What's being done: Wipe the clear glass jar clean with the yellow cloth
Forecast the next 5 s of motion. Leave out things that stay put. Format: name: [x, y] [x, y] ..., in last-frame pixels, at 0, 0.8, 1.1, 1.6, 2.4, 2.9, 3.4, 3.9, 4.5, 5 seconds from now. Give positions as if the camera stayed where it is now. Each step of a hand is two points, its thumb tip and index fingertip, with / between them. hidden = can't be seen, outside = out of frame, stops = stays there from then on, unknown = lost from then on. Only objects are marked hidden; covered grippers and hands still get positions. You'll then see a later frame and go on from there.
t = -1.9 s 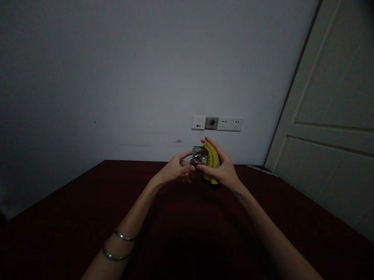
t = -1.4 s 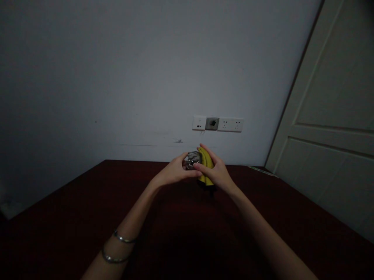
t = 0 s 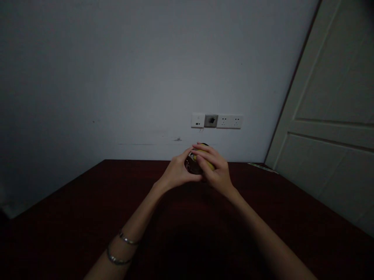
left hand: [204, 177]/[199, 150] [206, 179]/[200, 154] [201, 173]/[199, 158] [206, 175]/[198, 154] [208, 175]/[199, 150] [204, 168]/[199, 153] [201, 173]/[199, 155] [205, 176]/[196, 154] [209, 182]/[199, 150] [203, 173]/[198, 148]
right hand: [199, 158]/[191, 152] [201, 155]/[194, 152] [192, 169]/[182, 165] [204, 162]/[197, 159] [204, 162]/[195, 156] [201, 182]/[199, 142] [197, 165]/[204, 139] [195, 160]/[199, 142] [205, 152]/[196, 147] [194, 169]/[186, 162]

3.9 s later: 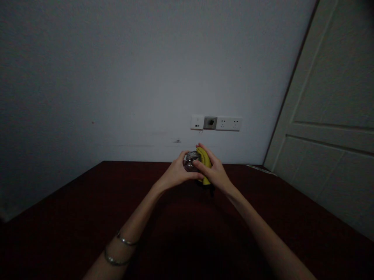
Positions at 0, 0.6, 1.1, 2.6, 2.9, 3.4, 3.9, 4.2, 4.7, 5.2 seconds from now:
yellow cloth: [206, 166] [206, 166] [200, 158] [203, 160] [203, 159] [208, 168] [208, 165] [207, 162] [209, 161] [207, 165]
left hand: [203, 177]/[195, 156] [207, 183]/[198, 151] [202, 174]/[198, 149] [206, 177]/[196, 152] [206, 177]/[196, 154] [208, 181]/[197, 152] [203, 173]/[196, 157] [201, 167]/[197, 155] [198, 170]/[192, 150] [202, 179]/[194, 153]
right hand: [194, 161]/[198, 144] [203, 153]/[195, 148] [193, 171]/[185, 163] [200, 161]/[192, 156] [200, 164]/[192, 160] [204, 152]/[197, 149] [203, 174]/[196, 143] [194, 176]/[197, 142] [195, 163]/[201, 142] [194, 164]/[198, 147]

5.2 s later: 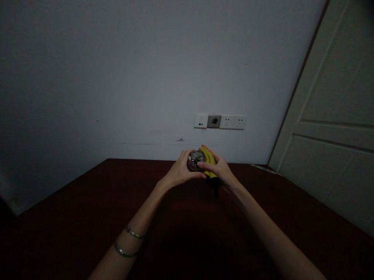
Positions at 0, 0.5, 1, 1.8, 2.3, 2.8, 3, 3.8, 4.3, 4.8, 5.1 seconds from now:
yellow cloth: [210, 164] [210, 165] [203, 157] [213, 166] [202, 155] [207, 155] [206, 155] [206, 160] [212, 163] [211, 165] [206, 154]
left hand: [206, 178]/[197, 152] [207, 181]/[195, 152] [205, 174]/[198, 148] [210, 178]/[202, 146] [204, 171]/[201, 148] [205, 175]/[203, 152] [206, 176]/[202, 150] [208, 176]/[201, 148] [211, 179]/[203, 148] [211, 174]/[202, 147] [207, 172]/[201, 146]
right hand: [198, 163]/[202, 146] [206, 155]/[199, 143] [201, 166]/[191, 157] [208, 153]/[200, 146] [197, 165]/[189, 155] [200, 160]/[193, 149] [200, 160]/[193, 150] [204, 157]/[196, 149] [210, 152]/[203, 145] [208, 152]/[200, 145] [202, 162]/[193, 152]

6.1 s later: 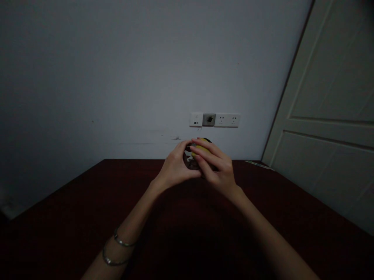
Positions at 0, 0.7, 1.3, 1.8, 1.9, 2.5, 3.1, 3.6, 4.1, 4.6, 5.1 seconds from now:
yellow cloth: [203, 152] [202, 155] [206, 162] [205, 166] [206, 164] [207, 160] [206, 162] [204, 162] [199, 158] [203, 164] [198, 156]
left hand: [201, 169]/[198, 143] [203, 171]/[198, 146] [202, 172]/[196, 145] [202, 163]/[199, 152] [200, 159]/[197, 154] [191, 156]/[190, 148] [203, 175]/[196, 148] [201, 174]/[196, 154] [200, 171]/[192, 147] [204, 178]/[196, 148] [203, 173]/[193, 147]
right hand: [199, 159]/[190, 148] [200, 159]/[190, 150] [203, 157]/[195, 148] [206, 152]/[196, 143] [200, 164]/[194, 143] [194, 161]/[201, 137] [195, 151]/[199, 143] [193, 154]/[195, 144] [192, 162]/[185, 154] [203, 149]/[195, 144] [196, 154]/[187, 146]

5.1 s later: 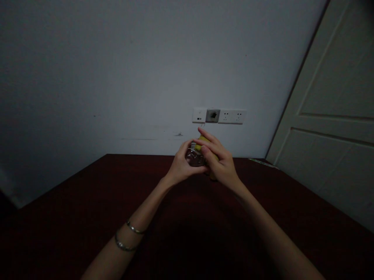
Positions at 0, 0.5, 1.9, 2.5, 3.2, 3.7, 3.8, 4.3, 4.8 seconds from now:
left hand: [209, 169]/[198, 142] [207, 168]/[197, 141] [209, 170]/[203, 145] stops
right hand: [204, 149]/[194, 140] [199, 156]/[189, 145] [201, 156]/[197, 147] [200, 157]/[196, 148] [198, 163]/[191, 154] [200, 153]/[196, 144] [196, 160]/[191, 151] [202, 149]/[199, 143] [203, 149]/[199, 142]

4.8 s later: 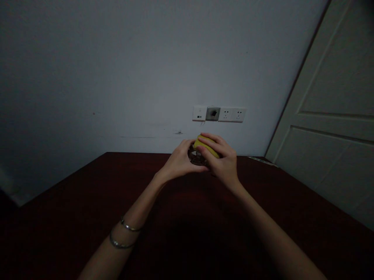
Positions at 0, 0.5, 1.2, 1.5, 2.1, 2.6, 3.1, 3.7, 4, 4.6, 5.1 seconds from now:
clear glass jar: [198, 154] [194, 151] [195, 151] [194, 149] [192, 148] [193, 150] [197, 152] [194, 150] [195, 150] [199, 152] [196, 155]
left hand: [207, 168]/[201, 144] [207, 166]/[200, 142] [209, 168]/[198, 143] [208, 161]/[198, 142] [207, 160]/[197, 144] [207, 164]/[197, 144] [211, 165]/[201, 147] [204, 154]/[202, 153] [203, 153]/[201, 150] [201, 170]/[191, 135] [205, 175]/[201, 143]
right hand: [201, 147]/[197, 140] [199, 155]/[194, 145] [204, 147]/[200, 138] [205, 149]/[202, 139] [201, 150]/[199, 141] [199, 156]/[193, 148] [208, 143]/[200, 139] [194, 169]/[196, 137] [194, 168]/[197, 137] [199, 151]/[204, 134] [198, 151]/[198, 140]

